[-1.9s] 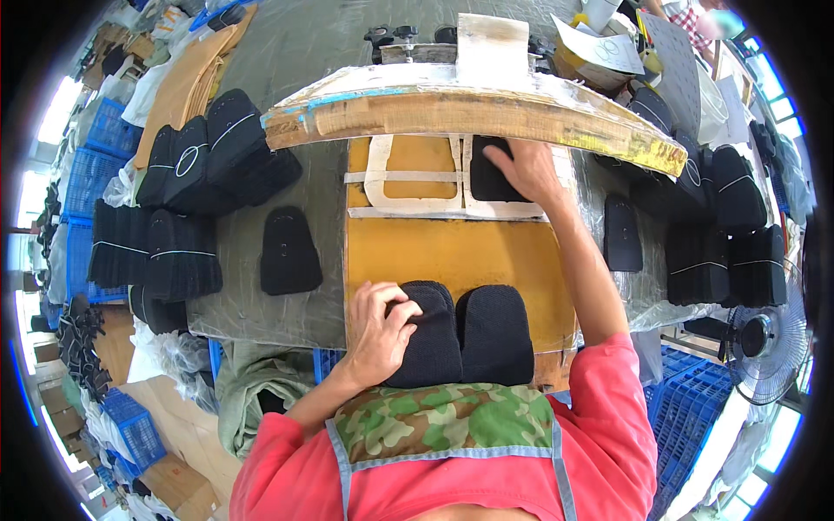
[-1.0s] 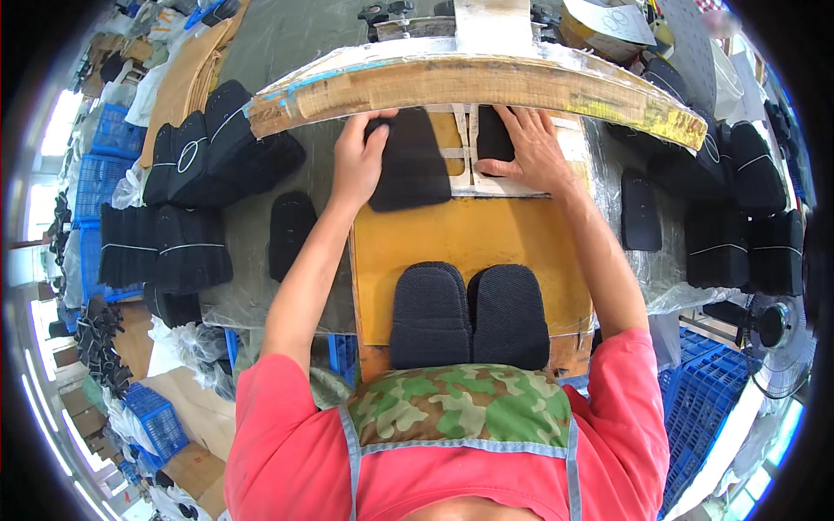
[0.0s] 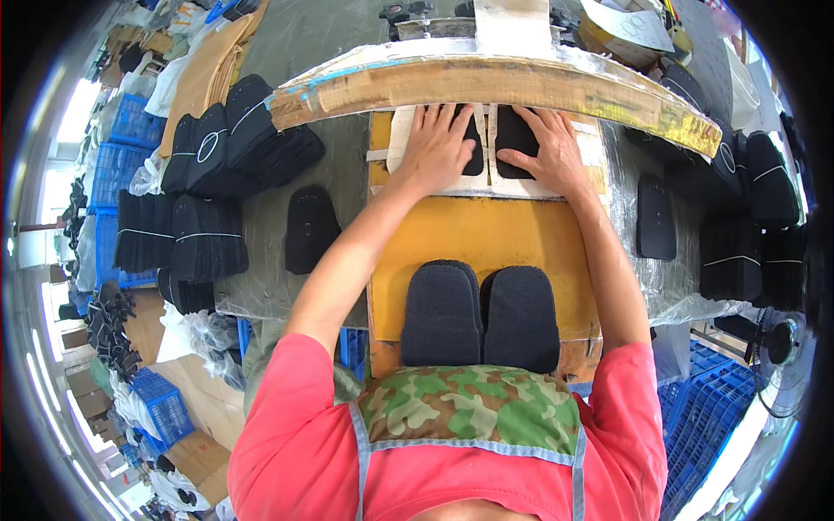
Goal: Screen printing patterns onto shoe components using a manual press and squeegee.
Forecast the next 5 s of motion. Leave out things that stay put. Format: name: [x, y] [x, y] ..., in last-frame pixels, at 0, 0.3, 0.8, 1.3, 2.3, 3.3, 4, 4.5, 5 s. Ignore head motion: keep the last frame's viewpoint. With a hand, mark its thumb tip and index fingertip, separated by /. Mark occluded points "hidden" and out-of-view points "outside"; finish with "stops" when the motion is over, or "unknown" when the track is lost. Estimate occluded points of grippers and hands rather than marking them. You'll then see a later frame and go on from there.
wooden screen printing frame: [495, 70] [495, 70] [495, 70] [491, 127] [482, 132] [485, 132] [502, 68] stops
squeegee: [512, 25] [512, 25] [512, 25] [512, 25] [507, 126] [493, 49] [491, 18] stops
black fabric shoe piece: [519, 142] [518, 143] [531, 141] [531, 141] [531, 141] [531, 141] [531, 144] [640, 169] [650, 216]
black fabric shoe piece: [456, 141] [454, 143] [440, 132] [440, 132] [440, 132] [440, 132] [440, 132] [448, 137] [456, 138]
left hand: [472, 143]/[469, 105] [472, 141]/[468, 104] [378, 119]/[371, 93] [330, 196]/[359, 173] [380, 211]/[380, 202] [378, 206]/[381, 195] [338, 121]/[348, 109] [404, 132]/[403, 124] [406, 130]/[403, 123]
right hand: [502, 151]/[519, 105] [504, 152]/[519, 108] [557, 135]/[563, 114] [656, 112]/[652, 98] [535, 124]/[530, 113] [511, 39]/[507, 28] [562, 138]/[561, 129] [656, 172]/[660, 152] [668, 216]/[672, 196]

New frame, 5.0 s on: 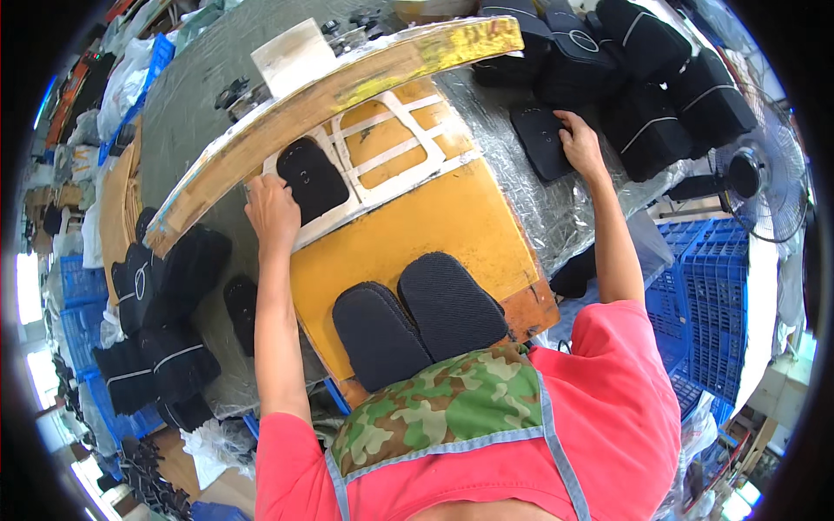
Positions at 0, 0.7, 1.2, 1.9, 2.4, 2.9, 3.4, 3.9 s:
black fabric shoe piece: [311, 178] [231, 324] [241, 320] stops
black fabric shoe piece: [451, 303] [451, 303] [451, 303] [445, 301] [449, 307] [393, 139] [378, 149] [368, 146]
left hand: [284, 189]/[279, 184] [226, 323]/[223, 317] [239, 320]/[236, 313] [255, 297]/[255, 278] [258, 290]/[262, 286] [343, 321]/[331, 287] [361, 326]/[354, 301] [355, 319]/[338, 284]
right hand: [562, 131]/[557, 111] [542, 158]/[560, 115] [461, 288]/[438, 246] [451, 289]/[436, 248] [453, 291]/[447, 269] [394, 107]/[394, 94] [365, 147]/[368, 105] [370, 148]/[353, 109]

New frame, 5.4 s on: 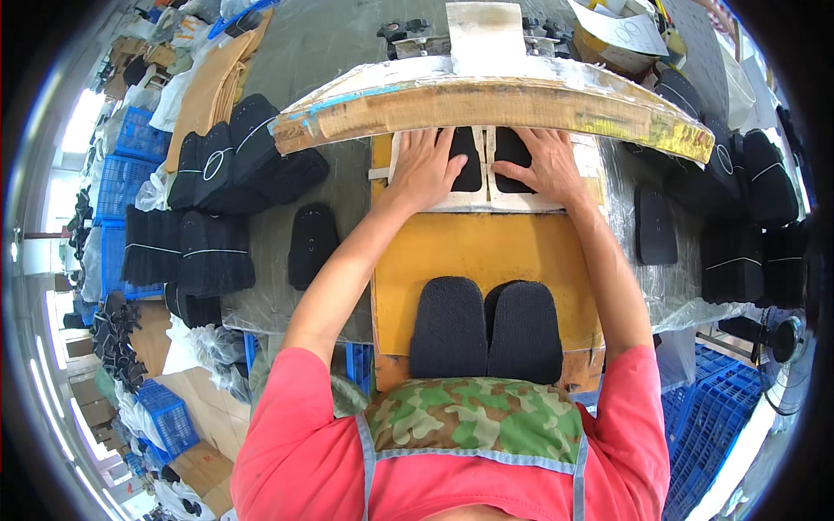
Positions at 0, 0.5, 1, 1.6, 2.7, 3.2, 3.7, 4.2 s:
wooden screen printing frame: [491, 89] [491, 89] [491, 89] [476, 149] [474, 148] [475, 150] [491, 132] [490, 79]
squeegee: [486, 36] [486, 36] [486, 36] [486, 36] [503, 176] [522, 173] [506, 39] [506, 39]
black fabric shoe piece: [452, 159] [453, 161] [433, 153] stops
left hand: [462, 156]/[450, 116] [460, 150]/[451, 117] [405, 135]/[395, 109] [360, 224]/[373, 208] [382, 227]/[383, 215] [377, 228]/[376, 213] [317, 191]/[326, 158] [327, 150]/[335, 131]
right hand: [494, 165]/[508, 117] [510, 154]/[518, 121] [549, 163]/[553, 137] [611, 91]/[600, 74] [534, 157]/[520, 150] [554, 166]/[542, 151] [658, 73]/[650, 61] [547, 142]/[548, 128]

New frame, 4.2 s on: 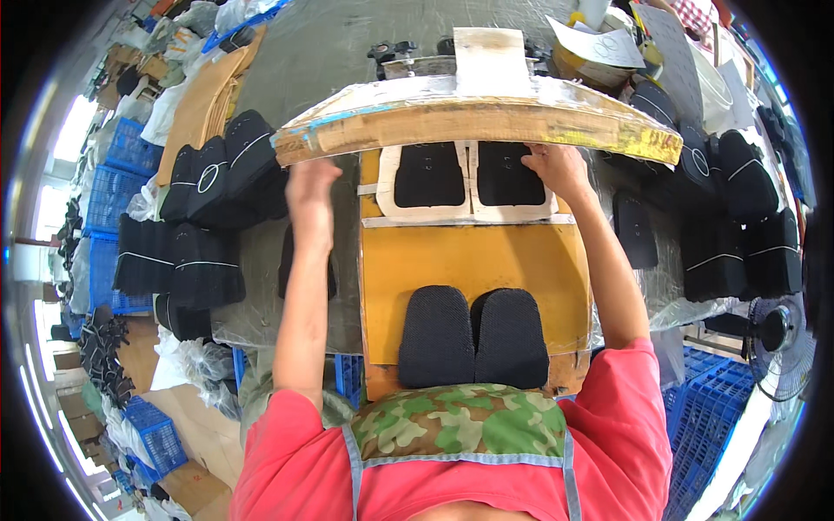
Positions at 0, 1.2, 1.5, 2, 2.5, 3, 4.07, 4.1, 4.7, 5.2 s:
black fabric shoe piece: [508, 173] [631, 218] [634, 228] stops
black fabric shoe piece: [429, 175] [287, 250] [296, 262] [305, 261] stops
black fabric shoe piece: [511, 337] [511, 337] [511, 337] [505, 342] [508, 326] [522, 194] [501, 176] [502, 176] [501, 177] [495, 173]
black fabric shoe piece: [435, 336] [435, 336] [435, 336] [435, 336] [435, 336] [435, 336] [404, 240] [406, 239] [410, 196] [434, 173]
left hand: [321, 165]/[329, 148] [268, 248]/[270, 241] [277, 256]/[282, 250] [311, 238]/[299, 216] [322, 241]/[310, 212] [418, 317]/[419, 269] [387, 236]/[386, 209] [388, 234]/[387, 209] [392, 180]/[393, 153] [448, 161]/[440, 129]
right hand: [528, 158]/[528, 144] [629, 237]/[653, 208] [632, 243]/[659, 209] [522, 332]/[520, 289] [529, 275]/[532, 256] [525, 162]/[526, 146] [492, 160]/[499, 129] [489, 162]/[498, 130] [484, 171]/[491, 135] [481, 165]/[489, 130]

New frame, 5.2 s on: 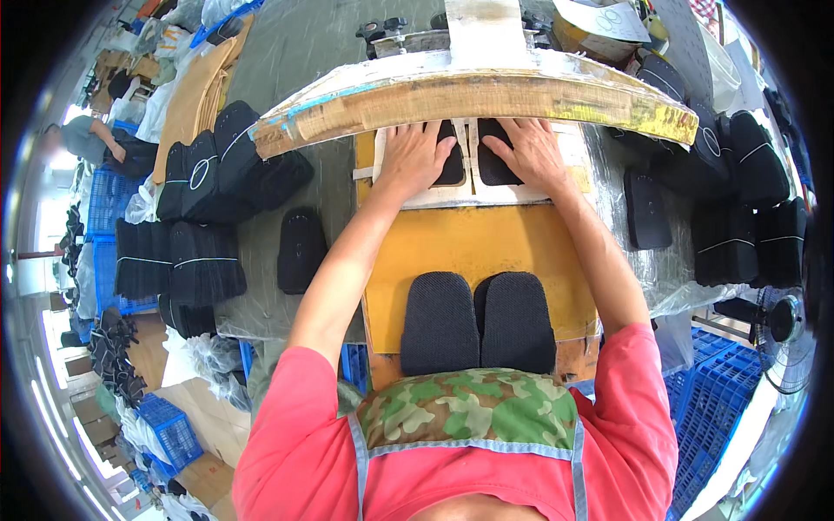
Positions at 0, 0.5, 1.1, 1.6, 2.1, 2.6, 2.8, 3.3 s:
wooden screen printing frame: [476, 81] [476, 81] [476, 81] [465, 82] [478, 142] [467, 144] stops
squeegee: [485, 29] [485, 29] [485, 29] [485, 29] [490, 63] [496, 97] [501, 128] [422, 99]
left hand: [450, 140]/[440, 107] [459, 150]/[449, 112] [444, 145]/[430, 111] [249, 140]/[271, 88] [376, 226]/[377, 217] [378, 221]/[378, 210] stops
right hand: [485, 143]/[493, 106] [492, 147]/[503, 108] [502, 145]/[509, 111] [603, 156]/[604, 137] [510, 68]/[509, 37] [531, 104]/[525, 98] [526, 126]/[525, 117] [442, 99]/[436, 91]

